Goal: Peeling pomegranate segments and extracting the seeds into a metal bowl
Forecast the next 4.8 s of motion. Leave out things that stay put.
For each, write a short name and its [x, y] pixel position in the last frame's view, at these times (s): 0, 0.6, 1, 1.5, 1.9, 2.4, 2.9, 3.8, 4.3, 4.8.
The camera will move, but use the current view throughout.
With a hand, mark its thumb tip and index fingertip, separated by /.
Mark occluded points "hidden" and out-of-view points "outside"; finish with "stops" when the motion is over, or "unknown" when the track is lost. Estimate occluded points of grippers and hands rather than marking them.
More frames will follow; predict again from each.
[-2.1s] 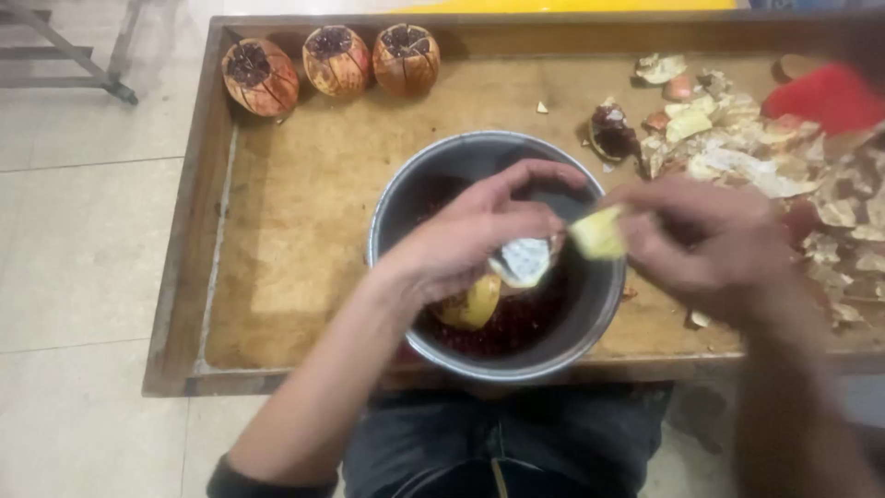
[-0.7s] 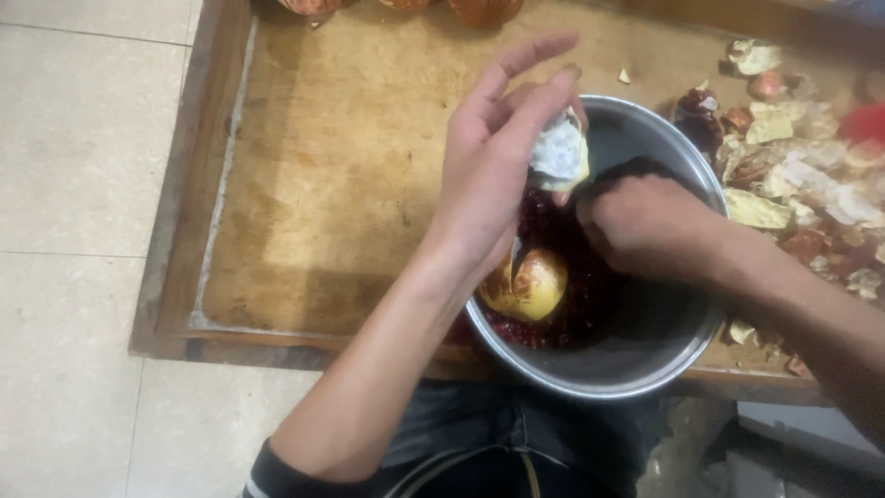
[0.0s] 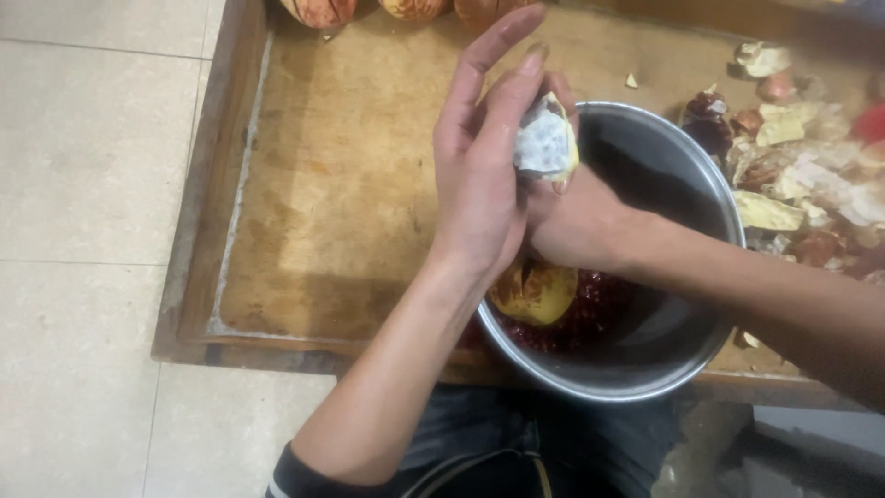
small pomegranate segment with white membrane: [545, 142] [563, 146] [566, 156] [566, 152] [571, 166] [575, 168] [614, 247] [671, 277] [701, 232] [733, 185]
left hand: [531, 70]/[530, 22] [555, 73]/[562, 33] [557, 86]/[568, 43] [556, 85]/[568, 49] [572, 90]/[582, 58] [581, 99]/[588, 69] [692, 188]/[679, 189] [750, 216]/[730, 234] [687, 192]/[672, 144] [771, 127]/[741, 125]
right hand: [516, 210]/[497, 173] [842, 156]/[838, 135] [579, 200]/[590, 193] [615, 188]/[621, 181] [855, 248]/[845, 241] [620, 307]/[633, 313] [697, 209]/[678, 190] [762, 220]/[724, 207] outside [743, 242]/[774, 192]

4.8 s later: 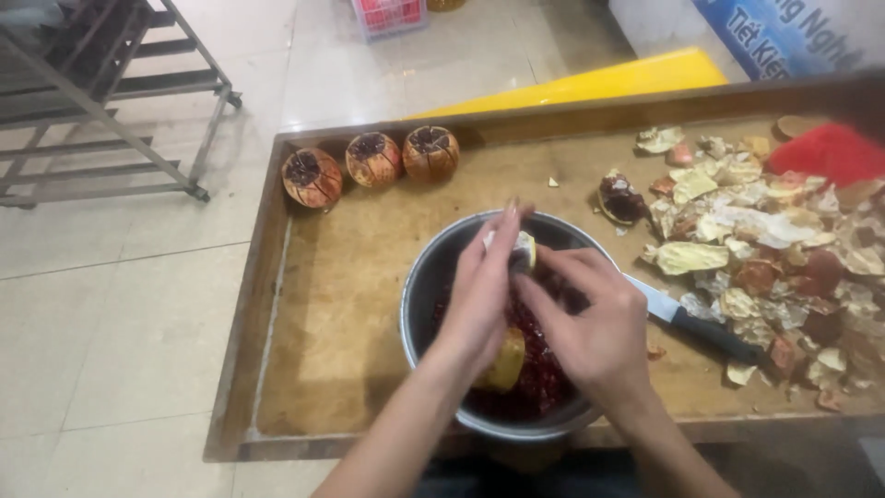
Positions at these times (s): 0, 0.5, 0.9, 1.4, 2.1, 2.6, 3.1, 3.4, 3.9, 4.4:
small pomegranate segment with white membrane: [514, 250] [513, 254] [509, 261] [503, 262] [496, 252] [514, 278] [533, 268] [535, 269] [514, 261] [496, 260]
left hand: [506, 215]/[527, 212] [482, 213]/[505, 260] [485, 222]/[515, 260] [477, 223]/[505, 266] [486, 217]/[494, 240] [498, 236]/[526, 276] [544, 270]/[547, 230] [555, 298]/[549, 219] [483, 209]/[509, 250] [480, 210]/[513, 249]
right hand: [527, 283]/[536, 249] [524, 265]/[523, 247] [538, 257]/[519, 252] [521, 271]/[519, 246] [528, 282]/[520, 264] [548, 284]/[542, 273] [693, 251]/[689, 231] [571, 274]/[564, 249] [531, 275]/[525, 254] [574, 256]/[558, 253]

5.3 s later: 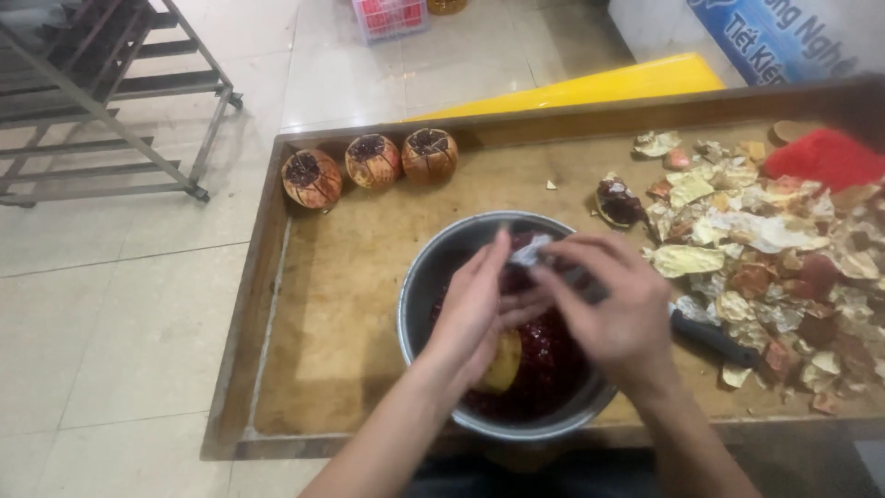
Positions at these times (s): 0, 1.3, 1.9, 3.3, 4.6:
small pomegranate segment with white membrane: [520, 261] [530, 265] [556, 255] [514, 251] [524, 248]
left hand: [499, 236]/[529, 247] [498, 264]/[519, 243] [544, 272]/[541, 231] [503, 251]/[501, 236] [514, 265]/[507, 241]
right hand: [537, 276]/[541, 252] [722, 230]/[722, 230] [570, 262]/[557, 234] [526, 264]/[525, 238] [527, 267]/[529, 234]

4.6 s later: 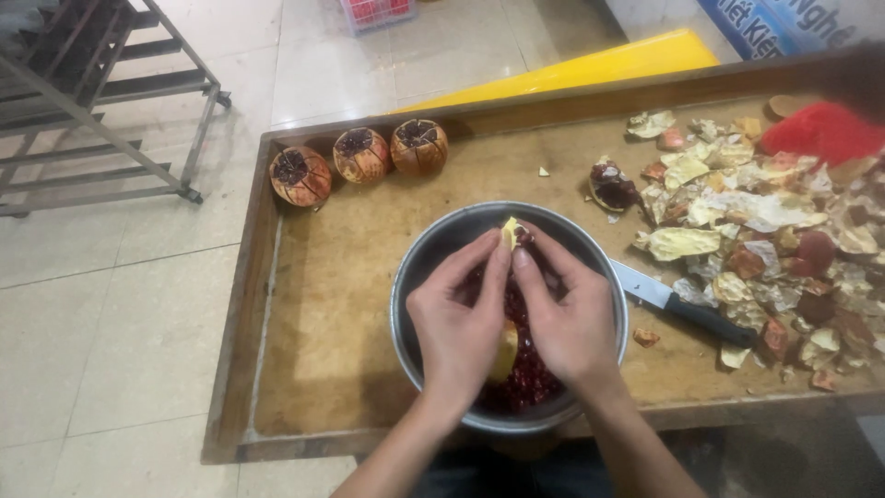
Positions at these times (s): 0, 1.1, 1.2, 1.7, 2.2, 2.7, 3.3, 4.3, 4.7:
small pomegranate segment with white membrane: [514, 238] [488, 241] [485, 241] [507, 257] [507, 269] [468, 261] [476, 295] [487, 299] [487, 301]
small seed cluster with membrane: hidden hidden hidden hidden hidden [522, 257] [508, 266] [515, 274] [516, 277]
left hand: [504, 256]/[496, 231] [468, 240]/[469, 229] [463, 238]/[465, 229] [505, 270]/[505, 246] [496, 277]/[504, 249] [455, 248]/[481, 240] [488, 246]/[503, 257] [502, 258]/[515, 254] [500, 258]/[513, 255]
right hand: [518, 257]/[520, 223] [545, 249]/[522, 220] [541, 251]/[521, 223] [522, 257]/[518, 238] [533, 254]/[513, 246] [521, 274]/[522, 236] [535, 261]/[518, 255] [531, 267]/[523, 261] [534, 269]/[525, 261]

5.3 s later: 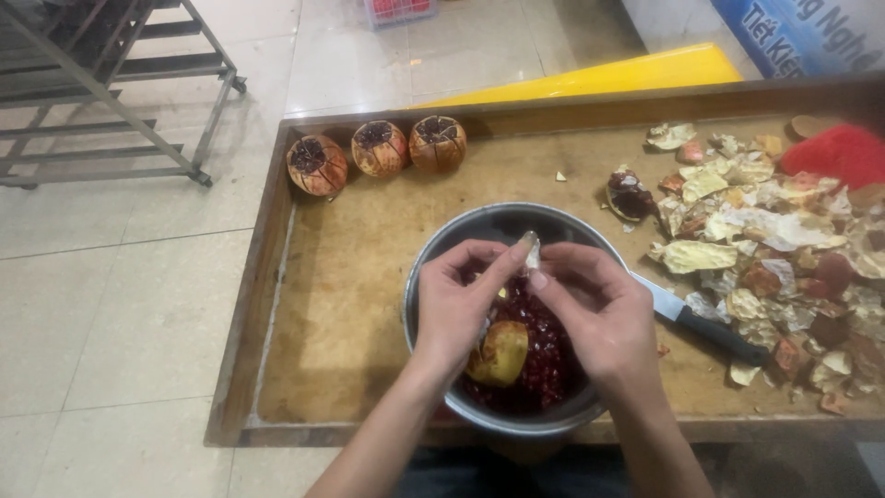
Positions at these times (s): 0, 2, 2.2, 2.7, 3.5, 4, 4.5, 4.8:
small pomegranate segment with white membrane: [499, 293] [481, 282] [499, 298] [529, 269] [518, 266] [508, 265] [526, 276] [515, 262]
left hand: [518, 255]/[519, 258] [481, 246]/[482, 219] [493, 262]/[496, 230] [505, 259]/[527, 253] [513, 256]/[520, 243] [499, 251]/[510, 241] [516, 264]/[521, 258] [501, 250]/[511, 244]
right hand: [538, 279]/[543, 251] [818, 274]/[818, 267] [596, 298]/[591, 281] [552, 270]/[548, 266] [526, 262]/[528, 237] [560, 251]/[538, 233] [547, 267]/[533, 269] [542, 269]/[530, 259]

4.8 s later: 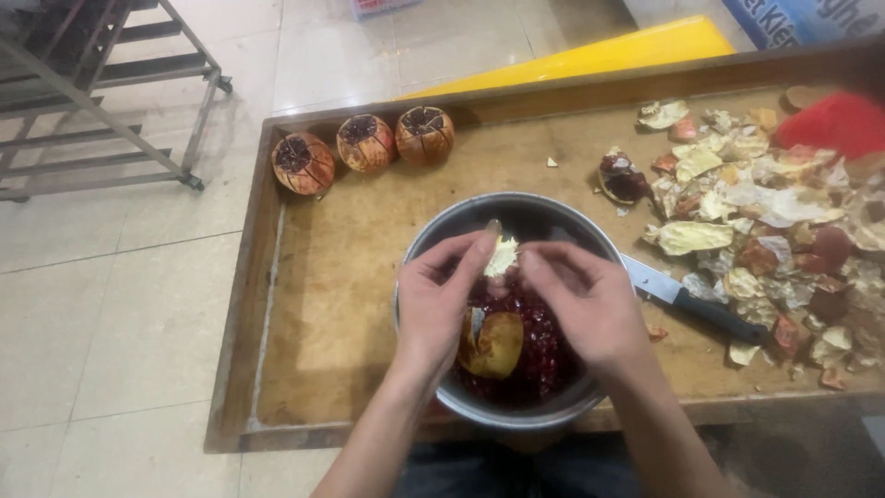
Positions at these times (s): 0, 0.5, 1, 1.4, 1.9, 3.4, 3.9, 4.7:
large pomegranate segment with yellow rind: [491, 342] [491, 342] [491, 342] [491, 342] [525, 265] [419, 256] [417, 254] [411, 260]
left hand: [486, 245]/[497, 237] [488, 243]/[496, 239] [498, 271]/[494, 268] [478, 242]/[473, 253] [417, 247]/[424, 238] [404, 225]/[422, 240] [408, 223]/[423, 236] [408, 222]/[418, 234]
right hand: [529, 262]/[518, 251] [536, 253]/[522, 236] [710, 248]/[708, 232] [506, 336]/[469, 315] [528, 249]/[537, 237] [514, 314]/[482, 312] [481, 333]/[469, 336] [457, 355]/[465, 355]

